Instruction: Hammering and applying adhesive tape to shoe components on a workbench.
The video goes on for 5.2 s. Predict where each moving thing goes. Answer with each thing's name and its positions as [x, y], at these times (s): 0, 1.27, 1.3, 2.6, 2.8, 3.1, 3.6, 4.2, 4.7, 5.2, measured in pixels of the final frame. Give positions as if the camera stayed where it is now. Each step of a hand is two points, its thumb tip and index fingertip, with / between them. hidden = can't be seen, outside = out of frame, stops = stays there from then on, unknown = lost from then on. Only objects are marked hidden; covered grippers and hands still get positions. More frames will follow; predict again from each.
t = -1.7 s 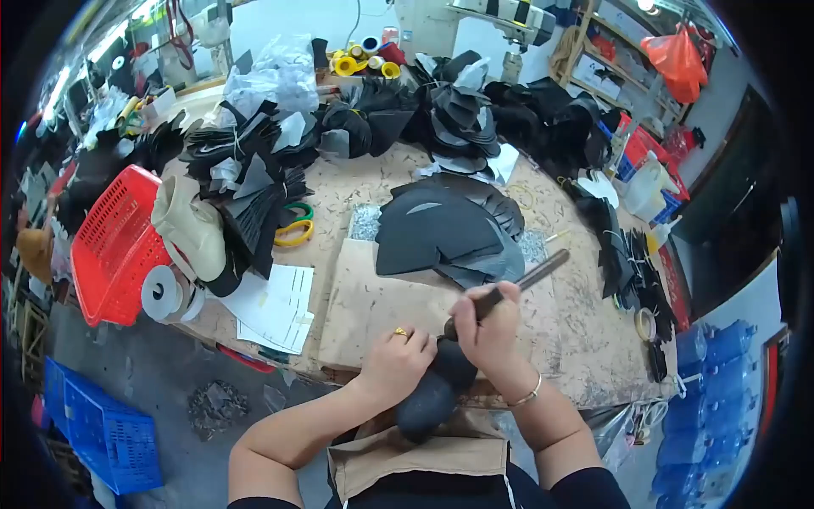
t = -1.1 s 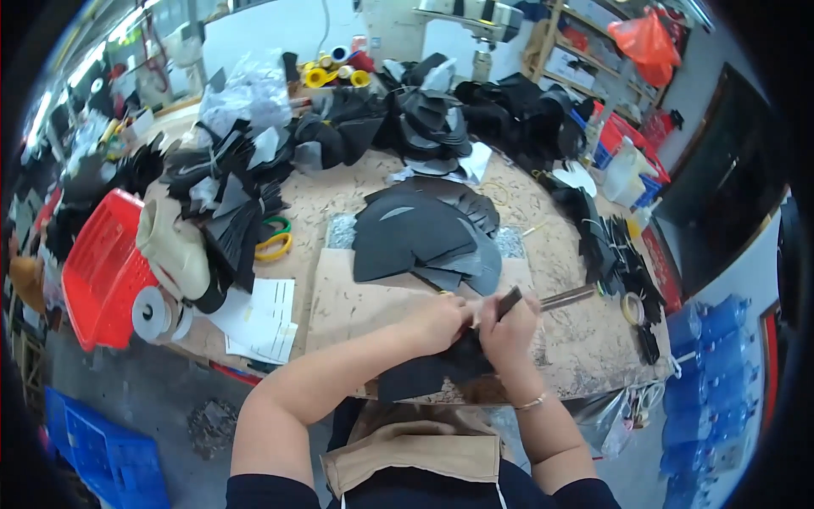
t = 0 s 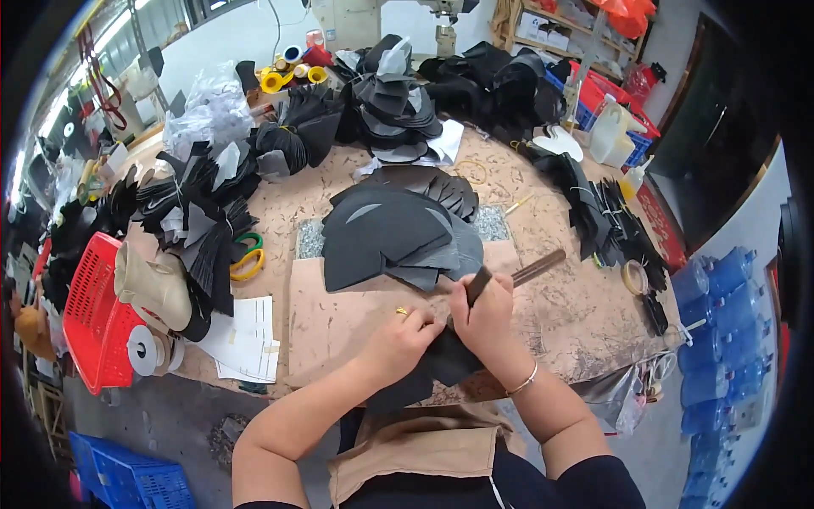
metal hammer with brown handle: [493, 284] [495, 275] [498, 279] [476, 281] [535, 278] [520, 278] [530, 283] [502, 276] [521, 287] [495, 283]
black notched leather shoe piece: [430, 365] [432, 366] [432, 366] [432, 371] [448, 353] [452, 354] [452, 355] [449, 357] stops
left hand: [425, 338]/[438, 327] [418, 342]/[427, 334] [418, 342]/[427, 334] [415, 351]/[428, 338] [442, 331]/[451, 323] [436, 335]/[448, 326] [438, 336]/[445, 327] [431, 336]/[440, 331] [426, 342]/[436, 334] [423, 338]/[432, 333]
right hand: [454, 284]/[461, 289] [455, 285]/[461, 290] [457, 286]/[463, 290] [436, 294]/[453, 306] [503, 270]/[513, 279] [479, 284]/[494, 286] [476, 282]/[494, 282] [461, 288]/[475, 288] [475, 278]/[494, 281] [452, 297]/[465, 299]

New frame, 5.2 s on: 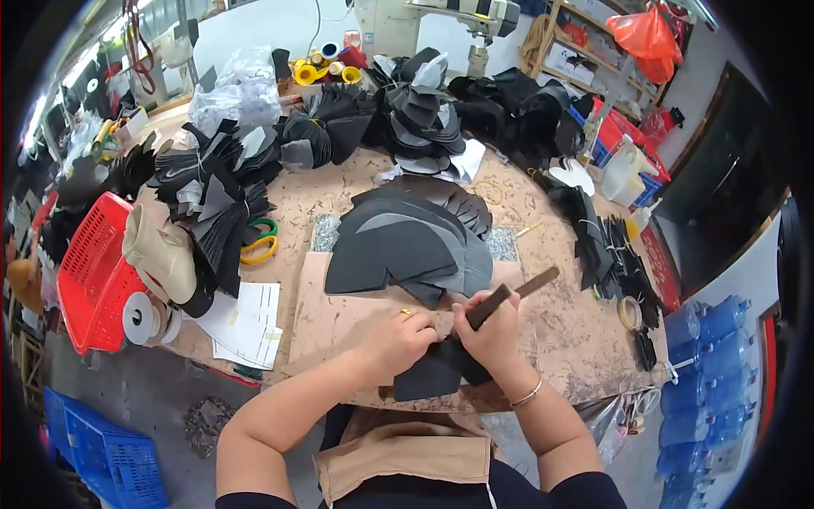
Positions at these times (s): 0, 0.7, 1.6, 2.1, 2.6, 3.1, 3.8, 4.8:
metal hammer with brown handle: [501, 299] [500, 302] [489, 291] [500, 306] [486, 302] [476, 296] [465, 300] [458, 305]
left hand: [423, 345]/[433, 340] [412, 350]/[428, 341] [411, 352]/[427, 341] [407, 357]/[422, 346] [409, 359]/[419, 342] [403, 363]/[413, 343] [407, 361]/[408, 345] [401, 373]/[410, 352]
right hand: [458, 307]/[470, 311] [449, 309]/[464, 312] [439, 303]/[451, 306] [448, 304]/[465, 309] [435, 308]/[450, 310] [426, 311]/[440, 311] [421, 311]/[434, 307] [411, 320]/[422, 323]

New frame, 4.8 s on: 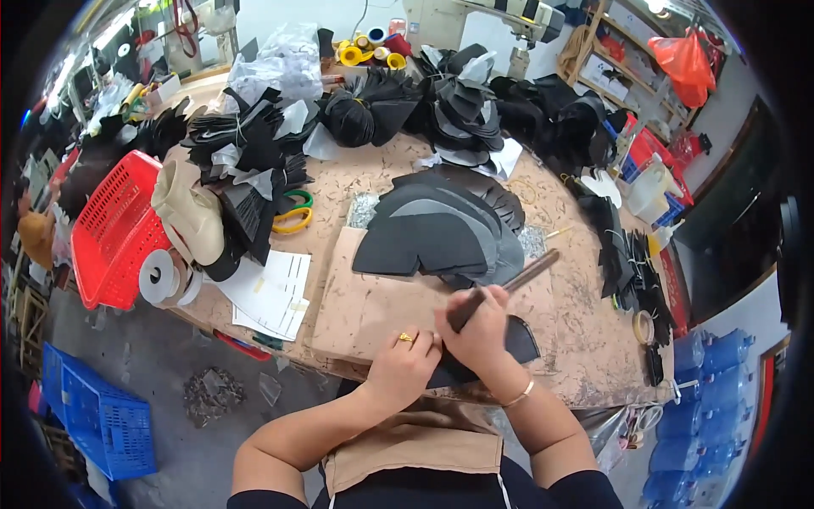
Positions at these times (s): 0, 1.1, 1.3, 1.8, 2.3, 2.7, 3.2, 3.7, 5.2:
metal hammer with brown handle: [491, 295] [499, 291] [498, 285] [509, 292] [500, 290] [494, 292] [498, 295] [488, 292] [476, 293]
left hand: [425, 358]/[436, 338] [419, 339]/[432, 319] [412, 350]/[431, 326] [413, 356]/[435, 329] [419, 353]/[432, 335] [412, 351]/[426, 327] [413, 356]/[425, 330] [413, 353]/[424, 332] [405, 348]/[409, 330]
right hand: [444, 305]/[455, 309] [452, 297]/[470, 289] [454, 296]/[473, 284] [466, 293]/[484, 283] [448, 302]/[464, 289] [442, 306]/[457, 294] [444, 303]/[459, 299] [439, 305]/[453, 299] [427, 306]/[441, 299]

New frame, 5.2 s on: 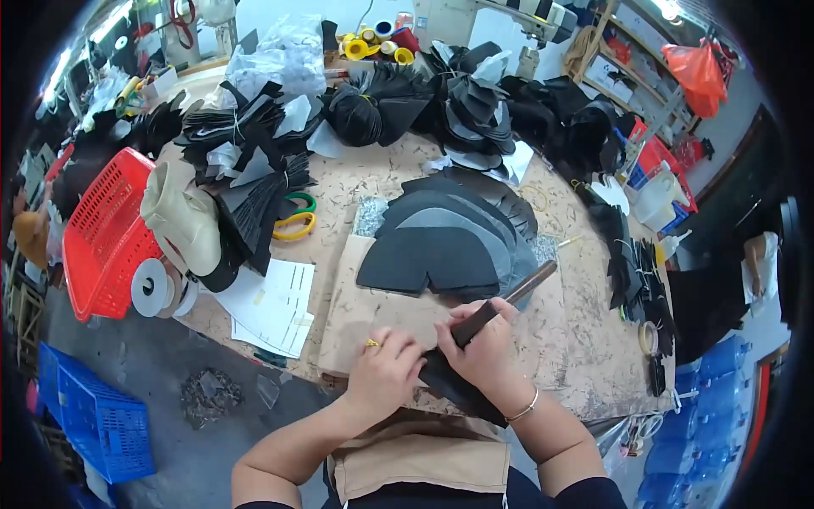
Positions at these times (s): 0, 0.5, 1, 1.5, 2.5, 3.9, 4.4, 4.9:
metal hammer with brown handle: [491, 309] [487, 306] [512, 295] [517, 301] [485, 307] [576, 345] [572, 372] [574, 367]
black notched leather shoe piece: [458, 386] [458, 385] [472, 384] [473, 385] [467, 389] [385, 275] [345, 280] [315, 287]
left hand: [414, 363]/[418, 345] [412, 365]/[423, 347] [426, 354]/[434, 344] [428, 358]/[429, 350] [424, 396]/[434, 372] [389, 298]/[396, 274] [356, 298]/[354, 275] [422, 272]/[440, 239]
right hand: [438, 322]/[454, 316] [438, 324]/[455, 320] [460, 306]/[476, 298] [455, 308]/[470, 302] [431, 321]/[447, 313] [545, 334]/[564, 329] [540, 358]/[568, 350] [543, 358]/[563, 347]

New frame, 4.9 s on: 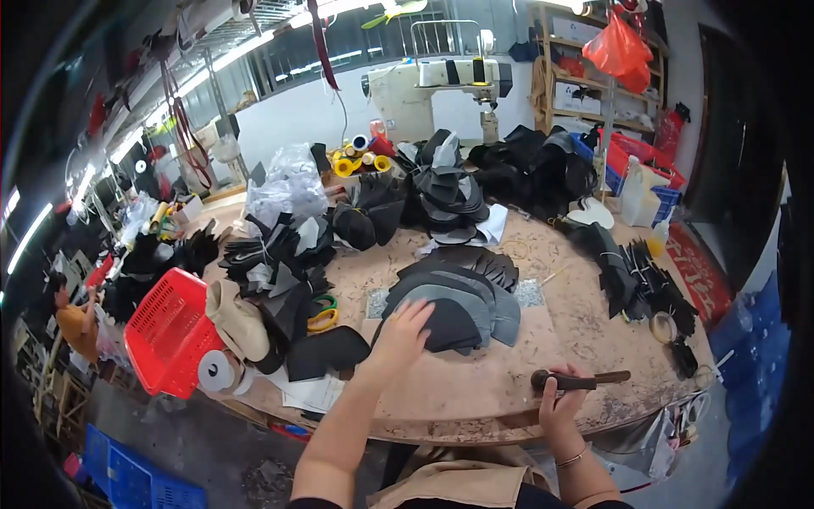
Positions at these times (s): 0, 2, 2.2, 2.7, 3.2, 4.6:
metal hammer with brown handle: [580, 380] [546, 343] [546, 341] [537, 345] [532, 335] [525, 337]
black notched leather shoe piece: [432, 326] [462, 437] [462, 439] [463, 439] [465, 434] [469, 433]
left hand: [426, 336]/[433, 308] [477, 394]/[489, 384] [476, 396]/[488, 385] [480, 392]/[488, 383] [469, 391]/[481, 386] [455, 398]/[466, 388]
right hand: [547, 381]/[564, 366] [513, 354]/[519, 350] [507, 352]/[514, 346] [501, 357]/[507, 353] [498, 349]/[504, 346] [484, 348]/[493, 346]

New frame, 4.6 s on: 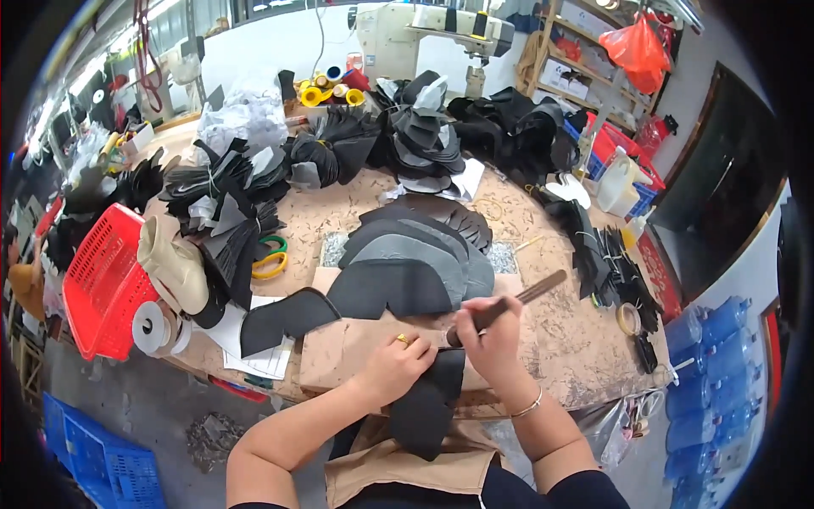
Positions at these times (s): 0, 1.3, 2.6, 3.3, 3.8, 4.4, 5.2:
metal hammer with brown handle: [504, 307] [477, 313] [530, 315] [515, 311] [510, 312] [502, 312] [532, 302]
black notched leather shoe piece: [427, 401] [427, 402] [427, 383] [427, 385] [429, 385] [427, 386] [440, 376]
left hand: [416, 364]/[429, 353] [410, 358]/[417, 350] [447, 349]/[452, 342] [431, 359]/[445, 349] [429, 358]/[440, 350] [425, 358]/[431, 354] [443, 350]/[450, 346]
right hand: [457, 313]/[467, 312] [435, 320]/[442, 319] [481, 320]/[488, 321] [463, 316]/[471, 317] [464, 317]/[472, 316] [457, 319]/[465, 318] [489, 303]/[494, 305]

